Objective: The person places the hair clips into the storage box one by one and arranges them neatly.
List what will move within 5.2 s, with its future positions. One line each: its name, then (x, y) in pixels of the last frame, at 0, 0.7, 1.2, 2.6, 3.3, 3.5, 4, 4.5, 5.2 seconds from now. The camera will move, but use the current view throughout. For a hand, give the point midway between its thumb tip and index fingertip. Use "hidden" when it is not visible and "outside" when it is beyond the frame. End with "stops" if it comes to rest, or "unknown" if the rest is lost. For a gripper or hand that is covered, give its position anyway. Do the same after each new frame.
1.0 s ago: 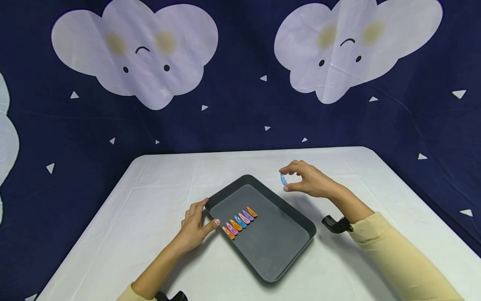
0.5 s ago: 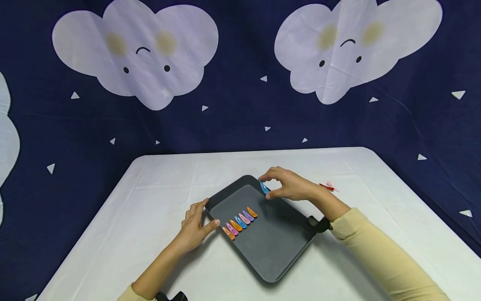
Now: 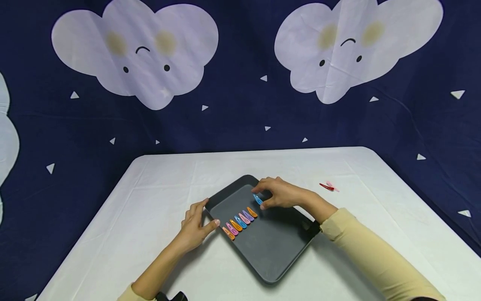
blue snap hair clip: (258, 199) (256, 208) stops
right hand: (257, 200) (254, 209) (254, 211) (275, 181) (319, 174) (327, 176) (335, 182) (332, 185) (327, 187)

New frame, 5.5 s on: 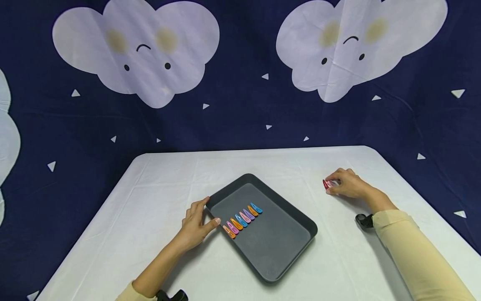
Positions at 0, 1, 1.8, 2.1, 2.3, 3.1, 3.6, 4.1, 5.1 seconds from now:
red snap hair clip: (325, 185) (326, 185) (325, 183) (325, 184) (324, 182) (295, 175) (274, 182) (262, 190) (260, 202)
right hand: (327, 186) (330, 185) (325, 185) (325, 185) (324, 184) (295, 177) (274, 184) (262, 191) (259, 204)

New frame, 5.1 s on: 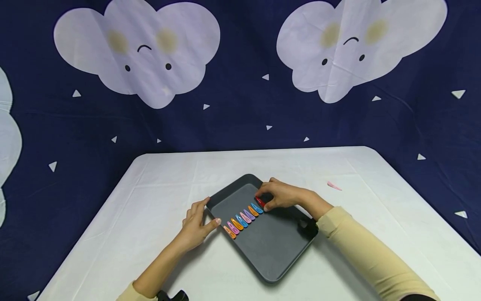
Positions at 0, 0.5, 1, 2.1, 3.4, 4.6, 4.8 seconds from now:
right hand: (260, 204) (259, 207) (259, 207) (310, 172) (336, 188) (332, 181) (332, 181)

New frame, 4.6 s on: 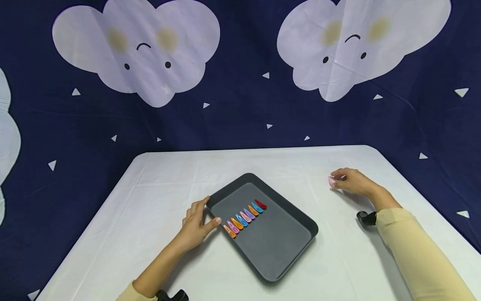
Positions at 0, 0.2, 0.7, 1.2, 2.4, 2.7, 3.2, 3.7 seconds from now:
light pink snap hair clip: (331, 181) (332, 182) (331, 182) (329, 180) (276, 176) (267, 186) (263, 195) (264, 200)
right hand: (332, 180) (333, 180) (331, 181) (329, 179) (276, 179) (266, 187) (262, 196) (263, 201)

